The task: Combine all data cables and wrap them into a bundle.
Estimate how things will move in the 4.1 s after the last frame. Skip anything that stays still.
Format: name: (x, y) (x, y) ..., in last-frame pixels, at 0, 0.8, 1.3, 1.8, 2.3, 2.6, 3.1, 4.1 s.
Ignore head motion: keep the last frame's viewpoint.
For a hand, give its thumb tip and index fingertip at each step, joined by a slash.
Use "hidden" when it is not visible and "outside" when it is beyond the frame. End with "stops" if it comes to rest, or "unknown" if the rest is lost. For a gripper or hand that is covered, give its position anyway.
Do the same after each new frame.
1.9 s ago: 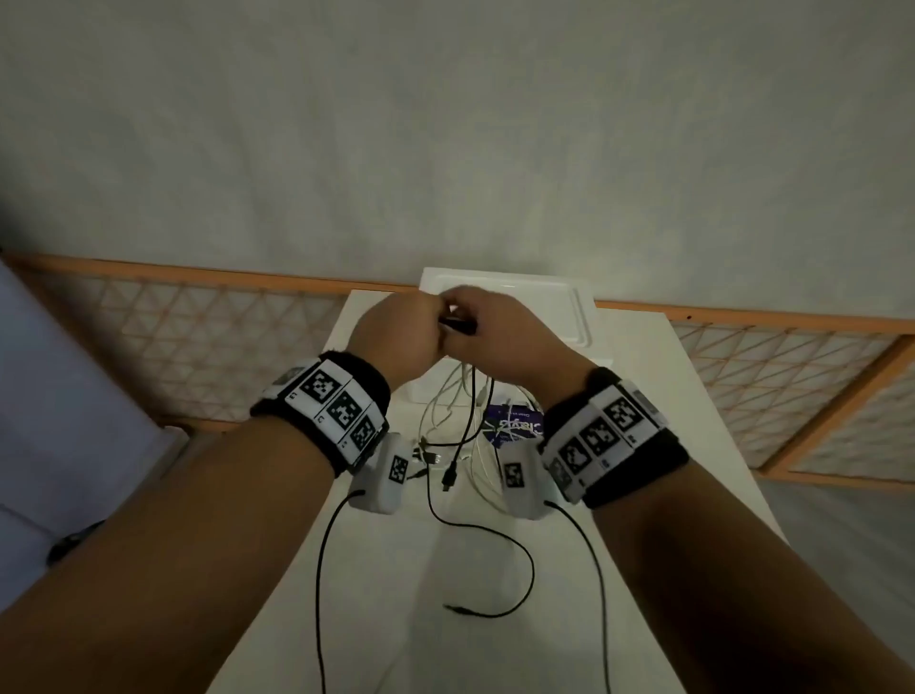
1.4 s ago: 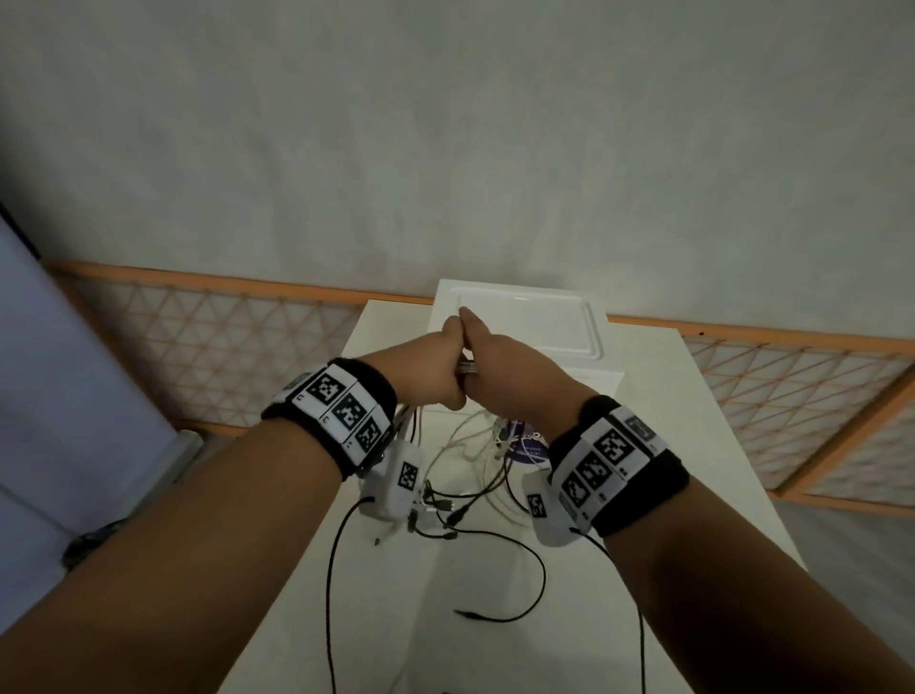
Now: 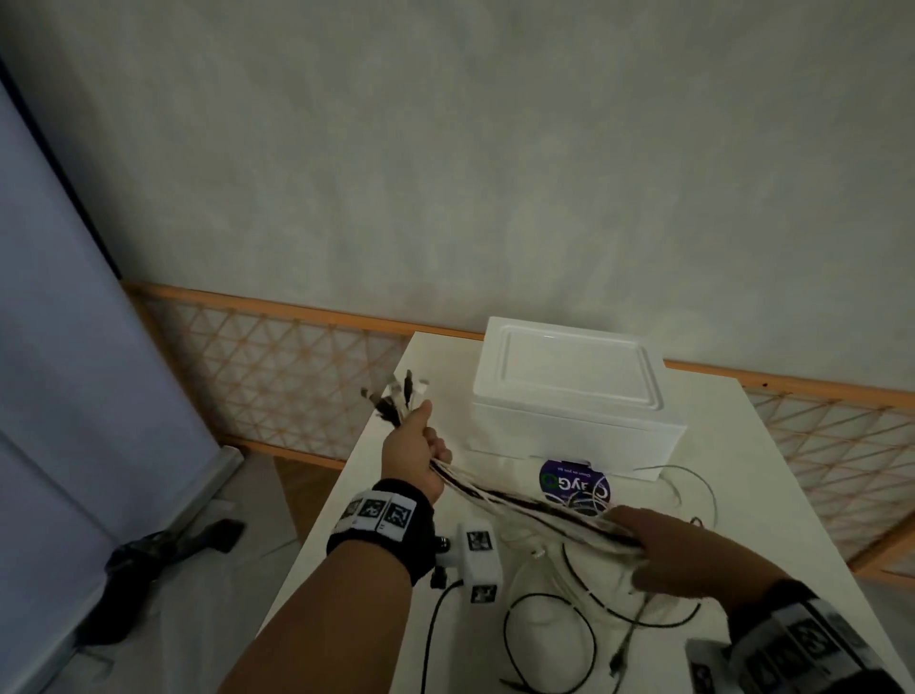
bunch of black and white data cables: (508, 504) (522, 538) (520, 551) (521, 553) (520, 546) (516, 551) (517, 547) (513, 543)
left hand: (433, 408)/(426, 427) (527, 472)/(536, 467) (512, 471)/(523, 472) (520, 478)/(535, 475) (544, 478)/(543, 469) (543, 495)/(542, 483) (539, 482)/(539, 472) (496, 427)/(510, 437)
right hand: (631, 574)/(599, 525) (455, 418)/(471, 427) (449, 456)/(442, 452) (457, 446)/(467, 470) (508, 392)/(477, 403) (482, 417)/(467, 442) (494, 398)/(464, 411) (484, 461)/(483, 434)

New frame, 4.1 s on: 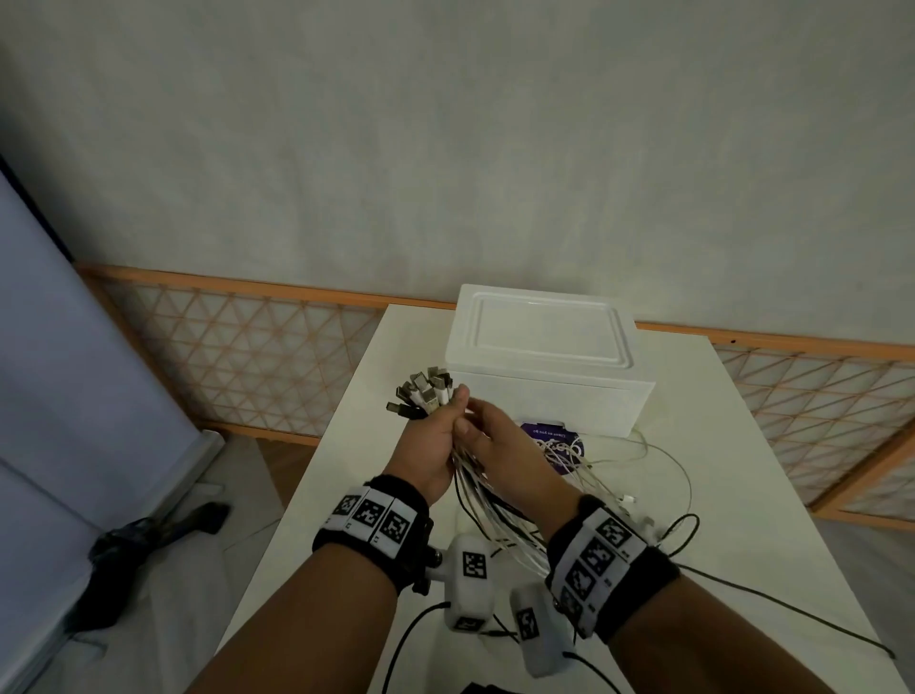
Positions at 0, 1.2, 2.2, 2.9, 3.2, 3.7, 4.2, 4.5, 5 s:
bunch of black and white data cables: (483, 501) (477, 499) (479, 446) (460, 448) (459, 413) (463, 460) (469, 456) (477, 447) (479, 467)
left hand: (464, 390)/(478, 398) (459, 379)/(477, 393) (410, 341)/(417, 367) (338, 327)/(351, 364) (296, 344)/(311, 382) (342, 376)/(356, 410) (328, 356)/(345, 393) (303, 346)/(320, 385) (290, 346)/(310, 384)
right hand: (452, 423)/(452, 398) (450, 437)/(451, 419) (530, 496)/(557, 427) (545, 507)/(555, 504) (556, 485)/(588, 409) (537, 554)/(521, 443) (563, 572)/(587, 475) (636, 492)/(640, 468) (652, 507)/(659, 472)

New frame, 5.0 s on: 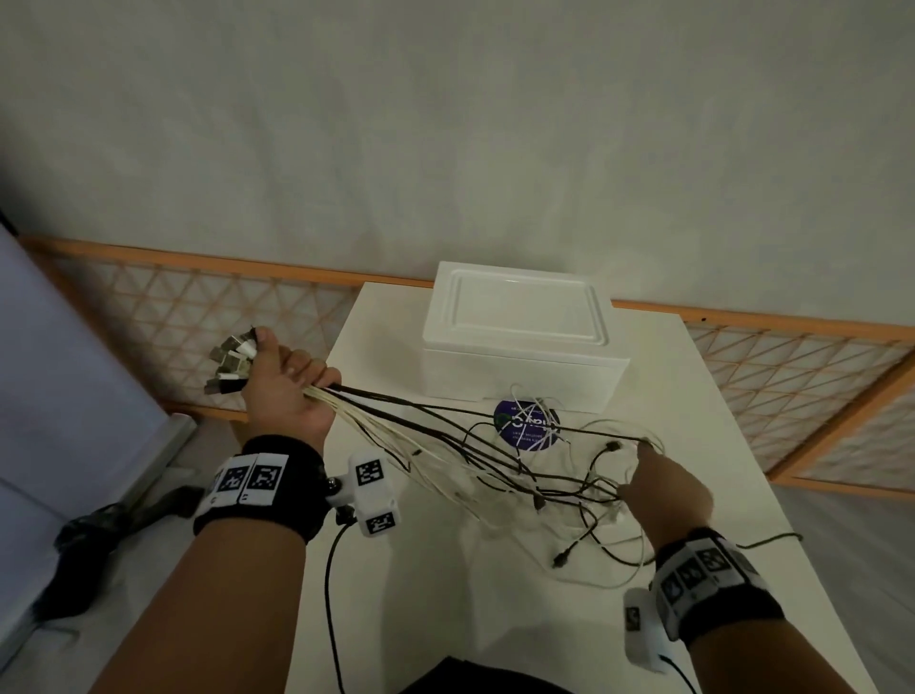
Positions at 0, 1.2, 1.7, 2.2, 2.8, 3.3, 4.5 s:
bunch of black and white data cables: (457, 444) (444, 462) (445, 479) (435, 477) (446, 477) (401, 427) (469, 368)
left hand: (260, 324)/(282, 363) (408, 335)/(407, 365) (437, 411)/(438, 384) (442, 393)/(452, 403) (447, 401)/(451, 415) (388, 343)/(381, 365) (455, 390)/(451, 382)
right hand: (625, 478)/(632, 445) (607, 504)/(607, 505) (387, 390)/(395, 392) (377, 368)/(381, 375) (386, 381)/(376, 383) (390, 457)/(400, 455) (487, 373)/(492, 381)

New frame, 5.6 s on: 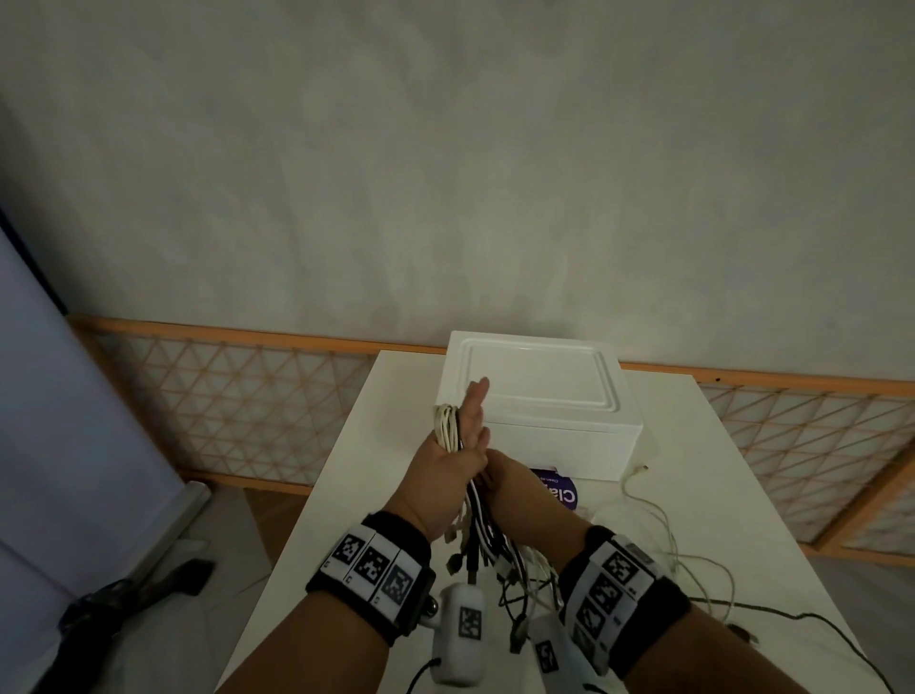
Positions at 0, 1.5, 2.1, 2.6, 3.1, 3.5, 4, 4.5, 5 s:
bunch of black and white data cables: (475, 508) (480, 483) (462, 483) (469, 458) (435, 442) (475, 469) (498, 511) (461, 506) (470, 530)
left hand: (485, 456)/(487, 383) (464, 495)/(436, 495) (464, 481)/(434, 484) (454, 481)/(427, 490) (399, 448)/(375, 466) (467, 485)/(439, 497) (454, 528)/(427, 534) (484, 522)/(466, 532) (500, 569)/(505, 567)
right hand: (483, 486)/(473, 481) (494, 444)/(498, 436) (507, 526)/(470, 497) (511, 473)/(514, 481) (620, 558)/(624, 578) (502, 504)/(496, 507) (656, 494)/(650, 504) (491, 527)/(454, 470) (492, 510)/(484, 497)

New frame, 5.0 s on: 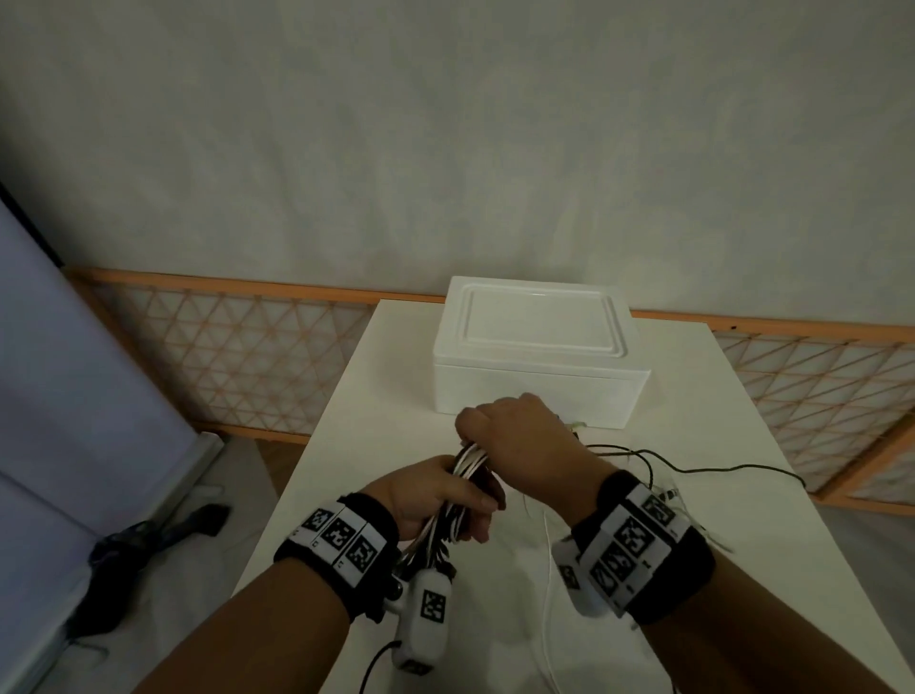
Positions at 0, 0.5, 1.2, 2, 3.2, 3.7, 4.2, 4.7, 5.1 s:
bunch of black and white data cables: (463, 472) (479, 444) (470, 468) (488, 464) (381, 434) (461, 462) (513, 495) (499, 480) (490, 467)
left hand: (493, 510)/(499, 508) (502, 480)/(499, 482) (494, 427)/(497, 392) (514, 457)/(506, 455) (383, 452)/(368, 452) (477, 483)/(474, 481) (525, 517)/(527, 530) (504, 499)/(507, 495) (503, 476)/(500, 475)
right hand: (487, 453)/(478, 440) (473, 421)/(469, 424) (485, 483)/(480, 477) (515, 470)/(521, 476) (677, 532)/(629, 468) (484, 507)/(457, 428) (493, 427)/(536, 441) (533, 452)/(519, 398) (499, 439)/(509, 456)

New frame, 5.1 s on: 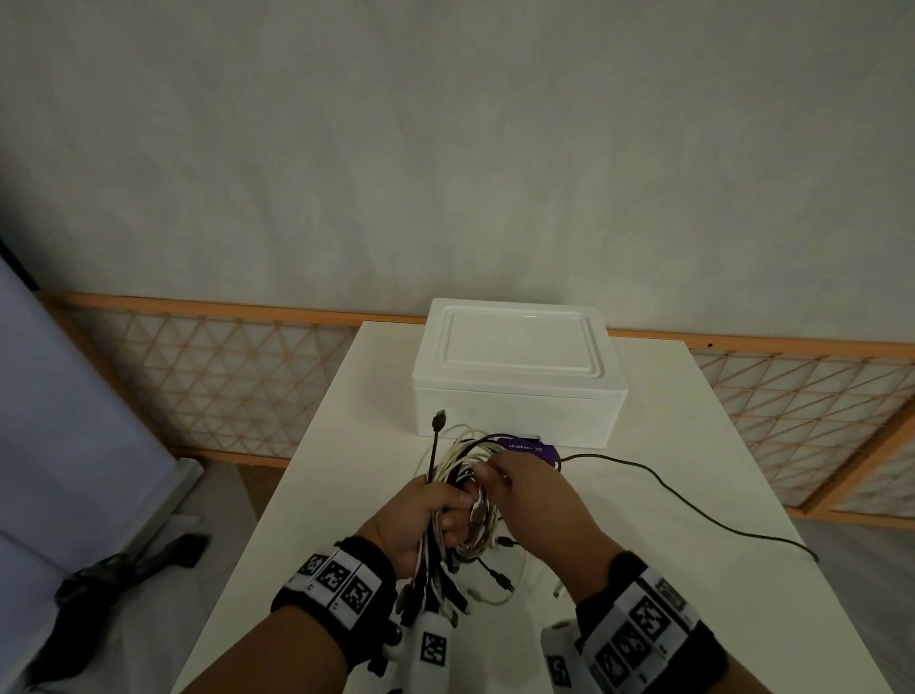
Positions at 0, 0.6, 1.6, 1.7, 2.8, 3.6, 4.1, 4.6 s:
bunch of black and white data cables: (465, 494) (469, 490) (458, 528) (460, 527) (466, 508) (452, 495) (420, 486) (430, 493)
left hand: (476, 503)/(474, 501) (495, 495)/(511, 502) (459, 473)/(473, 497) (452, 471)/(467, 490) (445, 509)/(445, 528) (483, 445)/(500, 409) (432, 440)/(438, 395) (428, 448)/(426, 410)
right hand: (474, 464)/(484, 481) (496, 421)/(496, 474) (499, 513)/(496, 505) (506, 522)/(511, 516) (443, 510)/(439, 485) (455, 475)/(443, 450) (461, 498)/(454, 490) (437, 510)/(460, 489)

